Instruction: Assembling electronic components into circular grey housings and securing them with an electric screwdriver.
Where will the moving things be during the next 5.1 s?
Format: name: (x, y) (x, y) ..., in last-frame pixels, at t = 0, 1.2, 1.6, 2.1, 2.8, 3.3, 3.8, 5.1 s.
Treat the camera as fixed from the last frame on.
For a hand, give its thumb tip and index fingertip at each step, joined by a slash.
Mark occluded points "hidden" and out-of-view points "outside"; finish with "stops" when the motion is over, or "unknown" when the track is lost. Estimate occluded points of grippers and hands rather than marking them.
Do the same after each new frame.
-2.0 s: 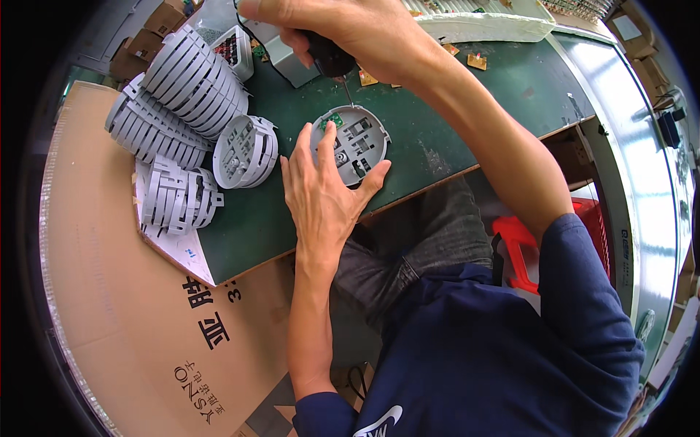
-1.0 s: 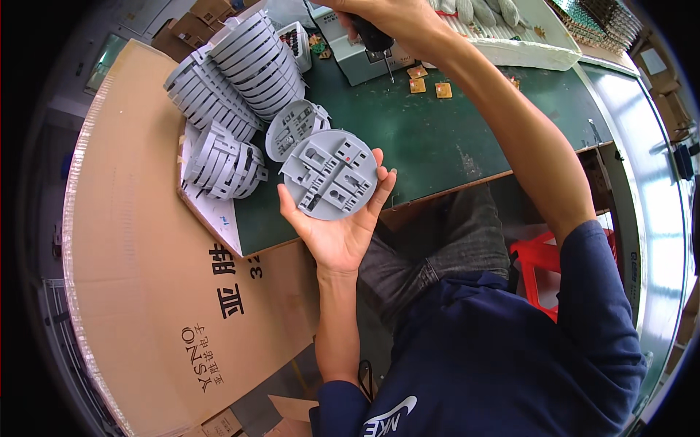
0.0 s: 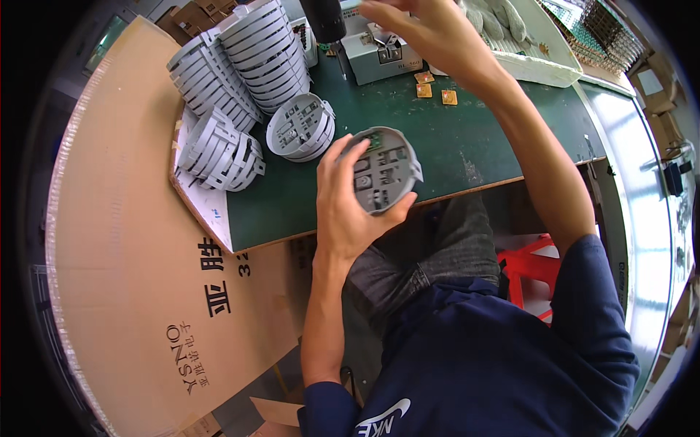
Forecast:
small green and tan circuit board: (373, 142) (405, 131) (395, 136) (403, 140) (418, 147) (417, 151) (415, 147) (412, 153)
left hand: (402, 194)/(357, 139) (396, 154)/(387, 138) (391, 155)/(389, 146) (395, 161)/(391, 151) (396, 166)/(394, 150) (396, 167)/(394, 154) (407, 167)/(400, 155) (393, 170)/(388, 159)
right hand: (366, 14)/outside (414, 142)/(397, 114) (398, 159)/(383, 124) (402, 163)/(386, 125) (422, 165)/(400, 132) (422, 166)/(402, 137) (416, 165)/(402, 133) (414, 171)/(396, 139)

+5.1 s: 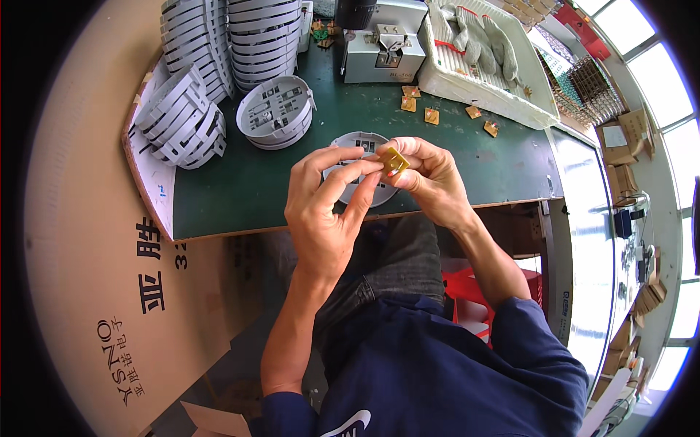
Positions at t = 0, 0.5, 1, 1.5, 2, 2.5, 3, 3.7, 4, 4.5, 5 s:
black electric screwdriver: (354, 13) (354, 13) (354, 13) (354, 13) (354, 13) (399, 70) (390, 84) (379, 82) (381, 40) outside outside
round grey plastic housing: (363, 169) (363, 169) (367, 168) (371, 166) (373, 167) (370, 166) (371, 167) (369, 167) (364, 164) (364, 162) (604, 194)
round grey plastic housing: (275, 108) (275, 108) (275, 108) (275, 108) (275, 108) (275, 108) (275, 108) (275, 108) (275, 108) (279, 101) (369, 140)
small green and tan circuit board: (394, 163) (375, 134) (367, 142) (367, 143) (367, 141) (367, 141) (367, 141) (367, 141) (367, 141) (368, 135) hidden
left hand: (372, 176)/(371, 163) (393, 197)/(339, 138) (397, 193)/(355, 143) (391, 190)/(357, 143) (398, 191)/(356, 144) (398, 188)/(353, 142) (399, 190)/(354, 143) (398, 188)/(353, 142) (400, 190)/(345, 133) (307, 116)/(261, 87) (384, 170)/(367, 107)
right hand: (395, 182)/(379, 146) (383, 148)/(378, 121) (374, 152)/(368, 126) (394, 167)/(379, 146) outside outside (383, 7)/(378, 19) (347, 25)/(353, 40) (359, 14)/(351, 15) (362, 170)/(381, 104) (601, 201)/(609, 182)

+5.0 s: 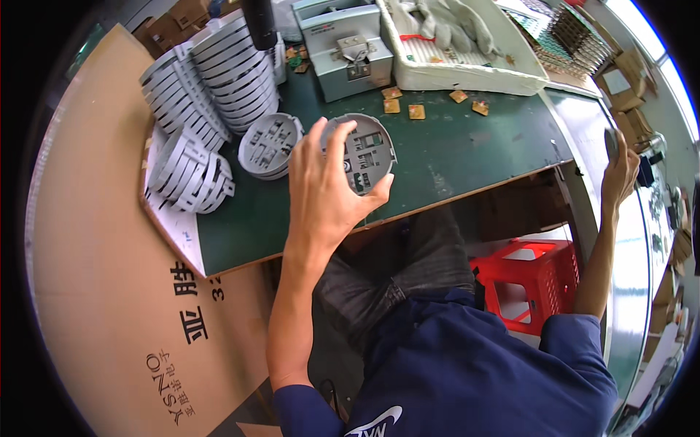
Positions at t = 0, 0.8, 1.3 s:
round grey plastic housing: (611, 145) (607, 208) (607, 208)
round grey plastic housing: (357, 154) (321, 184) (329, 186)
small green and tan circuit board: (458, 96) (449, 99) (444, 91)
left hand: (378, 178)/(345, 124) (265, 178)/(328, 146) (266, 181)/(332, 153)
right hand: (612, 153)/(615, 131) (418, 108)/(430, 98) (445, 95)/(438, 93)

